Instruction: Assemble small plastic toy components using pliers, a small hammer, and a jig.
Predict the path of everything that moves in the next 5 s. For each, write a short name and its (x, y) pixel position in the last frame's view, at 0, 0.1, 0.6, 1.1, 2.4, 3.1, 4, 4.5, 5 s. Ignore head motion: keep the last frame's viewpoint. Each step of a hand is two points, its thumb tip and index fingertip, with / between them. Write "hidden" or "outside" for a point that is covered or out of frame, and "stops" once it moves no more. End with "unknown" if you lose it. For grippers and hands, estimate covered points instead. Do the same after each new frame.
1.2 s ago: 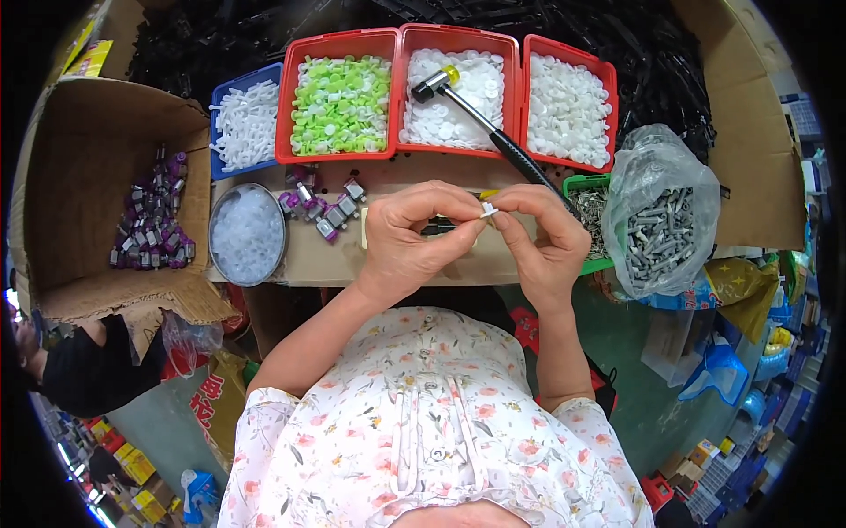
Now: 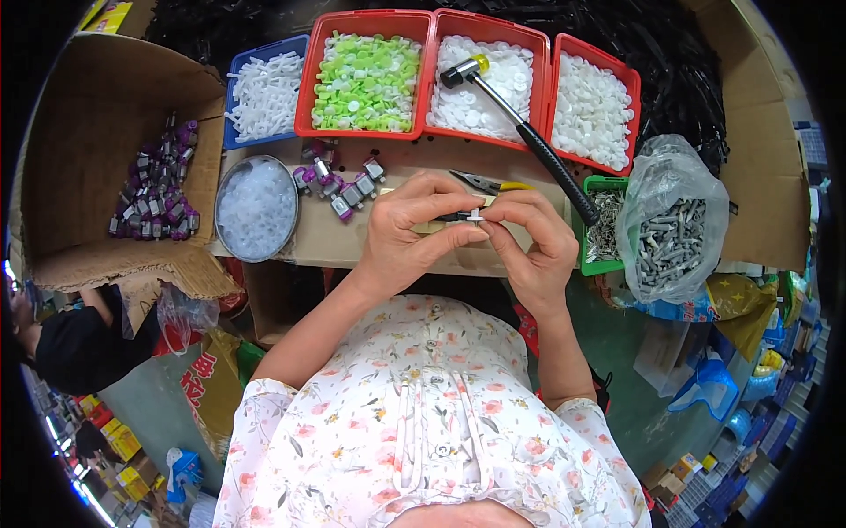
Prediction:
small white plastic gear: (475, 215) (473, 216) (449, 209) (438, 213) (429, 207) stops
left hand: (477, 239)/(479, 201) (476, 239)/(475, 205) (431, 245)/(431, 217) (434, 251)/(438, 225) (422, 238)/(430, 220) (421, 235)/(429, 218) (417, 236)/(428, 218) (399, 235)/(407, 220) (272, 97)/(275, 82)
right hand: (483, 227)/(489, 211) (483, 227)/(487, 213) (461, 217)/(461, 209) (457, 221)/(454, 213) (663, 235)/(666, 221) (704, 275)/(703, 274) (697, 281)/(714, 282) (640, 231)/(648, 223) (684, 205)/(687, 199)

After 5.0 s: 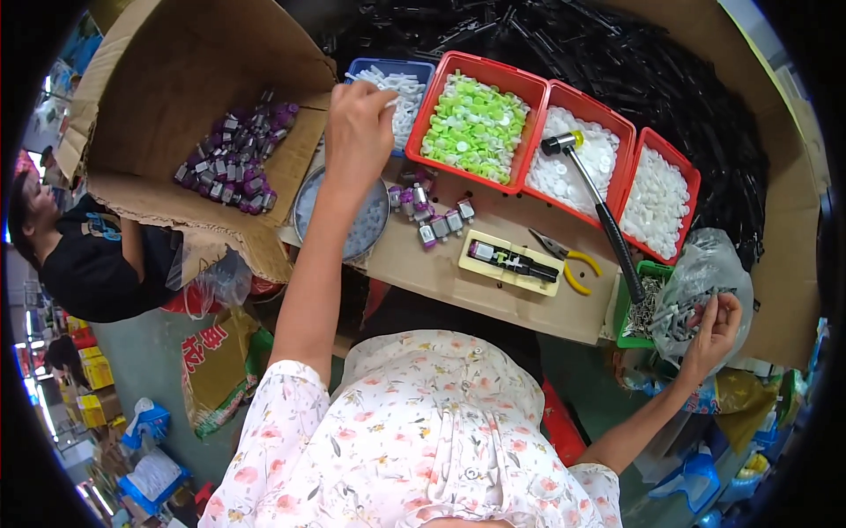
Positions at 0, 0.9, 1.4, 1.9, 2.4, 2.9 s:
grey plastic sleeve: (698, 314) (667, 294) (605, 262) (547, 252) (497, 255) (518, 271)
white plastic pin: hidden (381, 73) (365, 172) (370, 184) (464, 234) (488, 257)
left hand: (388, 110)/(395, 97) (385, 79)/(379, 78) (364, 182)/(362, 165) (373, 191)/(369, 172) (448, 228)/(446, 211) (476, 261)/(478, 244)
right hand: (714, 299)/(718, 294) (682, 283)/(690, 266) (598, 274)/(608, 257) (546, 269)/(550, 243) (502, 270)/(503, 253) (534, 270)/(523, 262)

